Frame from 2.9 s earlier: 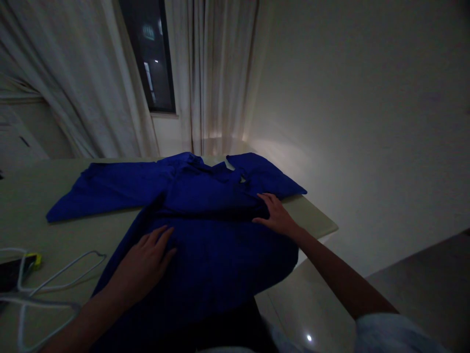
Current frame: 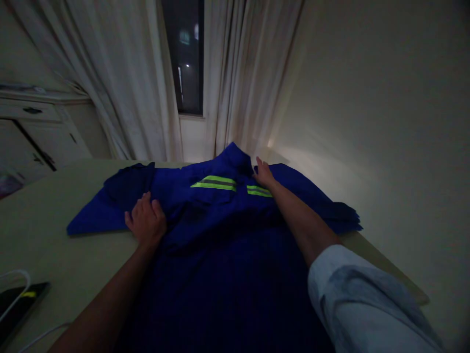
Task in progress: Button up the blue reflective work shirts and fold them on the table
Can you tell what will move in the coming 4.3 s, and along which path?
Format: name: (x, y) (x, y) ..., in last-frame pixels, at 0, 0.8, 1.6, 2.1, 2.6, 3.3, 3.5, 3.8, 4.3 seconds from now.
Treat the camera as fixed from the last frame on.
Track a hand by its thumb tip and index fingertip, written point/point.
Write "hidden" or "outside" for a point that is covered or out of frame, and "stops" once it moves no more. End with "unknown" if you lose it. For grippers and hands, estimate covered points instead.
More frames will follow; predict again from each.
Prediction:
blue work shirt with reflective stripes: (224, 245) (230, 247) (237, 243) (226, 249) (227, 232) (230, 232) (223, 233) stops
left hand: (155, 202)/(150, 194) (158, 193)/(148, 187) (229, 204)/(228, 198) unknown
right hand: (255, 169)/(257, 156) (293, 206)/(293, 207) (304, 216)/(296, 206) (301, 217)/(295, 210) (303, 218)/(297, 208) (226, 182)/(235, 183) (229, 183)/(231, 187) (237, 180)/(235, 186) (233, 187)/(233, 190)

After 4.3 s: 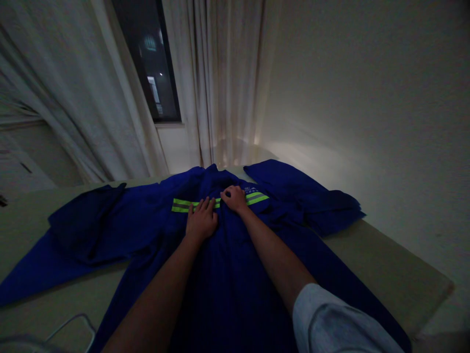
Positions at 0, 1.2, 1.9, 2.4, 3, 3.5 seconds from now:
blue work shirt with reflective stripes: (219, 251) (220, 252) (219, 253) (219, 253) (226, 266) (232, 294)
left hand: (214, 212)/(214, 199) (218, 211)/(214, 200) (217, 212)/(218, 202) (218, 212)/(221, 204) (225, 213)/(221, 203) (239, 240)/(235, 225)
right hand: (222, 194)/(222, 197) (223, 208)/(225, 198) (222, 200)/(220, 197) (222, 199)/(219, 198) (257, 342)/(263, 349) outside

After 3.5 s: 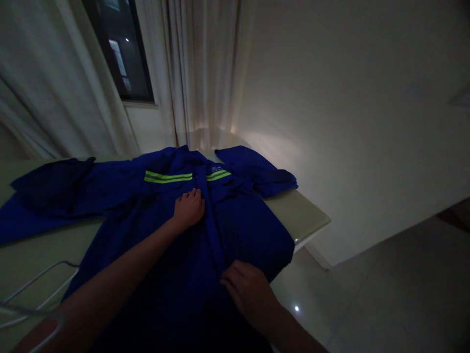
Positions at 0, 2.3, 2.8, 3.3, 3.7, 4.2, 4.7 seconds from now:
blue work shirt with reflective stripes: (192, 230) (188, 244) stops
left hand: (202, 200)/(200, 191) (222, 328)/(218, 330) unknown
right hand: (221, 282)/(221, 281) (238, 315)/(230, 298) (226, 314)/(231, 301) (233, 300)/(227, 293) (232, 302)/(224, 298) (239, 334)/(232, 336) (245, 332)/(238, 329)

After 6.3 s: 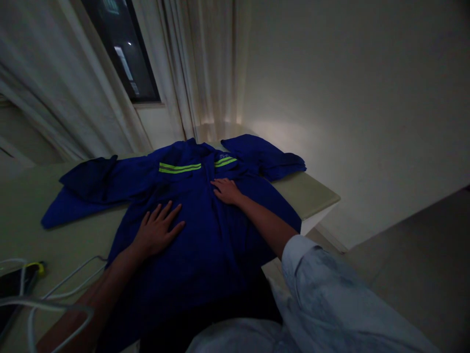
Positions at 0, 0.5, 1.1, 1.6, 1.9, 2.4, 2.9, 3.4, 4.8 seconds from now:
left hand: (182, 223)/(180, 205) (184, 213)/(181, 198) stops

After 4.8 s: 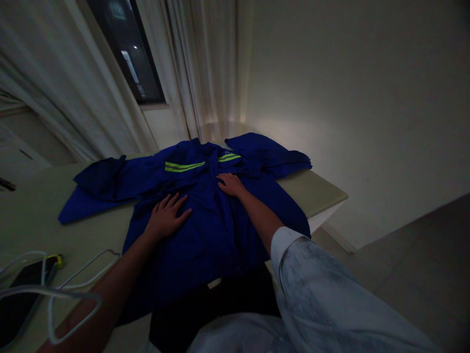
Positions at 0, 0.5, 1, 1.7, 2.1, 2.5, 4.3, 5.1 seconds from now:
left hand: (190, 210)/(186, 196) (189, 210)/(186, 196) (226, 263)/(223, 272) (237, 270)/(232, 273) (237, 267)/(234, 276) (238, 271)/(233, 278) (238, 272)/(232, 294) (238, 277)/(238, 286)
right hand: (218, 184)/(215, 177) (214, 181)/(210, 173) (229, 283)/(234, 261) (245, 273)/(247, 269) (246, 275)/(247, 274) (244, 275)/(246, 279) (247, 279)/(245, 277) (245, 275)/(245, 275)

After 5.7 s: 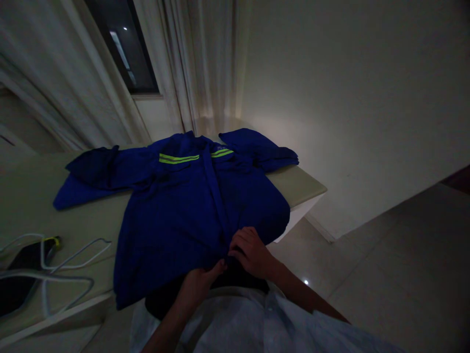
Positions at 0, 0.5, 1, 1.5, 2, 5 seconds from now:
left hand: (225, 269)/(222, 264) (229, 258)/(230, 267) (227, 260)/(228, 269) (225, 253)/(226, 268) (224, 257)/(225, 275) (222, 263)/(222, 265)
right hand: (228, 252)/(231, 251) (226, 250)/(229, 249) (225, 249)/(228, 247) (229, 263)/(228, 252) (226, 261)/(229, 258) (224, 200)/(227, 199)

